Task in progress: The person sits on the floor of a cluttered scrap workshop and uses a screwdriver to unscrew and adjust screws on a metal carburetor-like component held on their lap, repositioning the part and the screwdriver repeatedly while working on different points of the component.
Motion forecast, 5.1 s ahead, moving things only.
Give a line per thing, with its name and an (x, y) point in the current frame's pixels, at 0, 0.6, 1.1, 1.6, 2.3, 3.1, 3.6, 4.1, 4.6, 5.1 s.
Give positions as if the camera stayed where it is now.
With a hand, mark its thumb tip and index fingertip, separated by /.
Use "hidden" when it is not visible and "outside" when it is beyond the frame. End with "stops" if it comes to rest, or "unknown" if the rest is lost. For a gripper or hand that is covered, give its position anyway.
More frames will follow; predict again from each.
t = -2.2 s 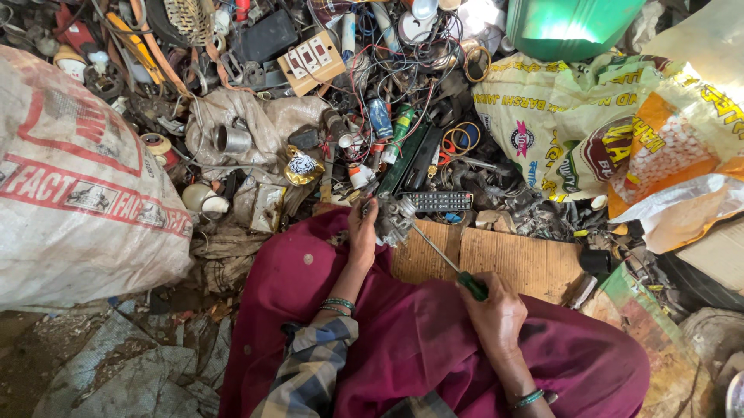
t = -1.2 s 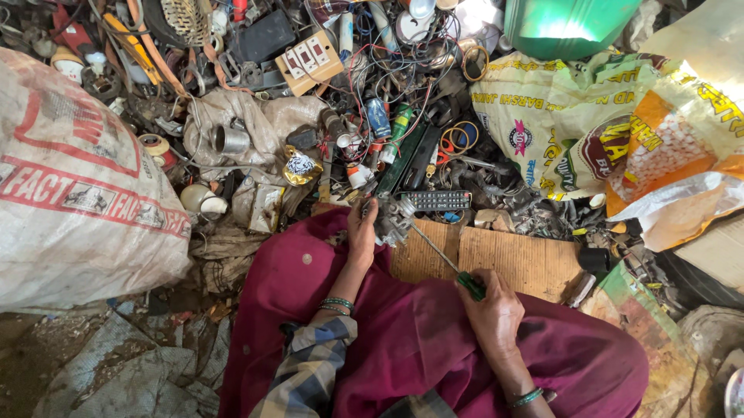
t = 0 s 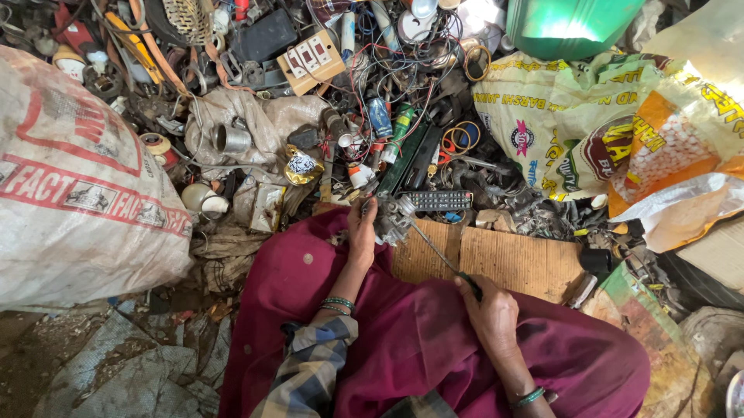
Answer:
green-handled screwdriver: (449, 264) (455, 258) (445, 264) (445, 264) (447, 269) (460, 260) (468, 262) (434, 274) (438, 264) (445, 271)
left hand: (373, 199)/(376, 198) (362, 201)/(370, 195) (364, 201)/(370, 194) (365, 200)/(374, 199) (377, 201)/(378, 196) (354, 202)/(362, 195) (369, 205)/(384, 203) (370, 206)/(385, 205) (364, 202)/(375, 197) (376, 200)/(376, 194)
right hand: (456, 282)/(471, 277) (459, 280)/(473, 270) (451, 285)/(465, 272) (450, 285)/(463, 273) (462, 279)/(448, 294) (464, 281)/(475, 269) (455, 283)/(461, 273) (438, 288)/(447, 275) (444, 287)/(451, 264) (467, 283)/(447, 292)

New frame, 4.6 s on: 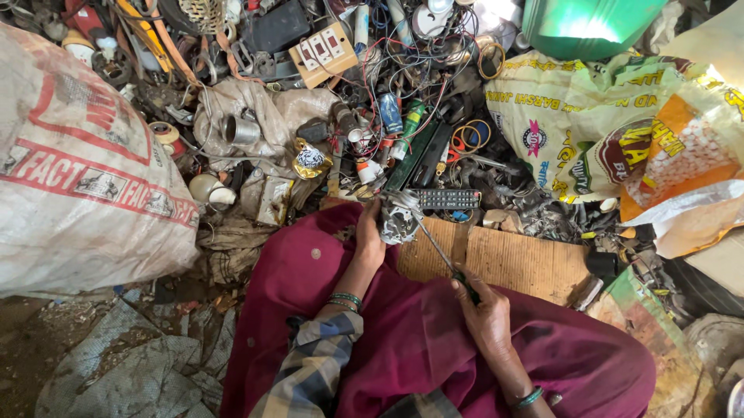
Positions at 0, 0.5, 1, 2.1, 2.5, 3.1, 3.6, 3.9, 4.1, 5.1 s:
left hand: (374, 198)/(385, 193) (387, 196)/(387, 191) (394, 197)/(395, 192) (380, 199)/(386, 196) (397, 200)/(388, 198) (385, 197)/(387, 191) (363, 198)/(372, 191) (365, 198)/(373, 192) (368, 196)/(378, 193) (371, 195)/(375, 196)
right hand: (454, 285)/(461, 263) (476, 283)/(455, 290) (472, 284)/(487, 276) (467, 279)/(476, 276) (476, 278)/(463, 298) (469, 280)/(475, 278) (460, 285)/(462, 279) (456, 289)/(460, 280) (456, 289)/(460, 280) (459, 285)/(467, 285)

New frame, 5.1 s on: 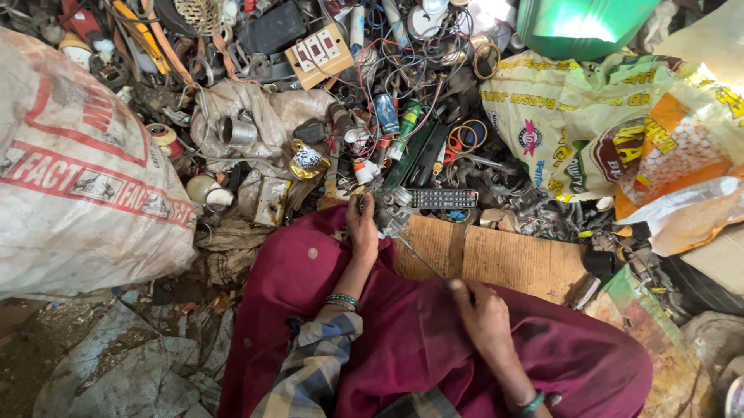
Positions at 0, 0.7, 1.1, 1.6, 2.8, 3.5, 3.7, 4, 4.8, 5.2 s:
left hand: (367, 195)/(371, 196) (368, 196)/(372, 200) (369, 195)/(372, 202) (368, 196)/(373, 200) (354, 196)/(362, 192) (352, 197)/(358, 189) (356, 195)/(363, 194) stops

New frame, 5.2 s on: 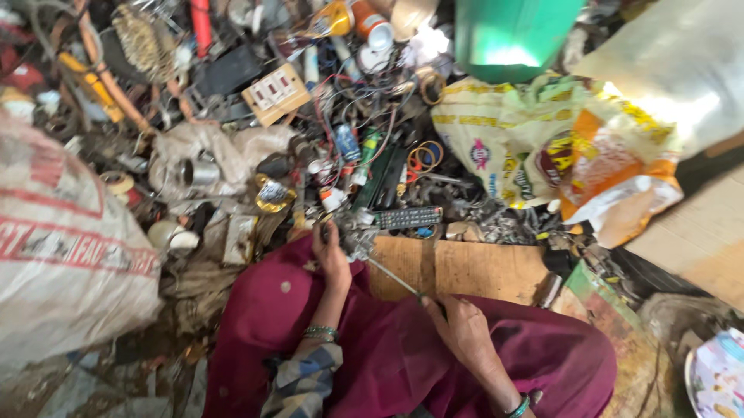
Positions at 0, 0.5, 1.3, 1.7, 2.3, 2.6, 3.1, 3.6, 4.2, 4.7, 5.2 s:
metal carburetor-like component: (355, 235) (356, 240) (345, 251) (344, 252) (342, 248) (344, 248) (337, 244) (343, 246) (349, 248) stops
green-handled screwdriver: (409, 288) (410, 301) (407, 311) (402, 308) (399, 310) (399, 309) (396, 307) (401, 310) (401, 318) (403, 315) (403, 311)
left hand: (330, 222)/(336, 226) (330, 231)/(335, 233) (314, 240)/(326, 242) (312, 239)/(323, 241) (310, 238)/(322, 237) (309, 236)/(318, 230) (303, 238)/(312, 231) (306, 236)/(316, 228) (322, 233)/(328, 241) stops
right hand: (426, 302)/(436, 300) (433, 321)/(438, 314) (428, 327)/(446, 323) (430, 322)/(444, 313) (414, 334)/(424, 318) (416, 329)/(421, 324) (415, 327)/(413, 334) (420, 330)/(418, 326) (417, 340)/(425, 325) (421, 328)/(430, 333) (416, 333)/(436, 324)

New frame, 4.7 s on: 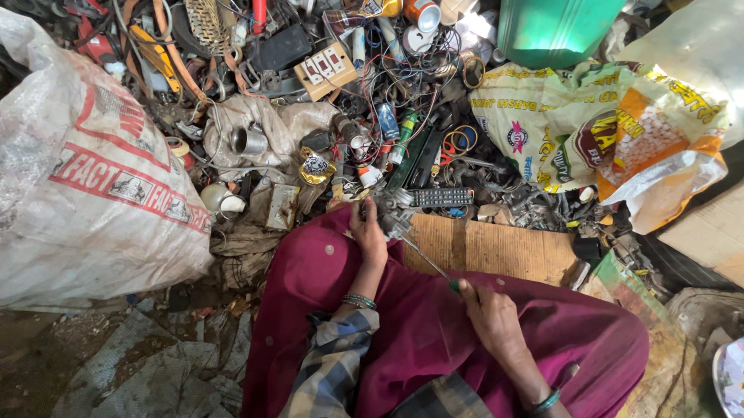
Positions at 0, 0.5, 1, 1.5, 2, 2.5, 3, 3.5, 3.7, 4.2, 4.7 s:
metal carburetor-like component: (392, 214) (397, 214) (389, 212) (387, 212) (398, 215) (394, 215) (398, 216) (409, 221) (412, 222) (397, 215) (392, 213)
green-handled screwdriver: (443, 274) (446, 268) (439, 274) (438, 270) (447, 274) (440, 272) (457, 262) (460, 261) (498, 252) (459, 265) (456, 265)
left hand: (368, 198)/(374, 207) (374, 198)/(379, 203) (360, 199)/(369, 197) (356, 202)/(364, 196) (372, 195)/(380, 201) (363, 198)/(370, 194) (371, 199)/(378, 193) (388, 202)/(392, 202) (390, 200)/(393, 202) (370, 196)/(375, 191) (363, 195)/(371, 190)
right hand: (461, 286)/(468, 293) (458, 288)/(476, 281) (451, 288)/(455, 293) (451, 286)/(451, 279) (460, 289)/(465, 283) (458, 283)/(450, 295) (471, 277)/(466, 282) (473, 280)/(477, 270) (499, 275)/(496, 265) (470, 283)/(476, 270) (468, 283)/(474, 269)

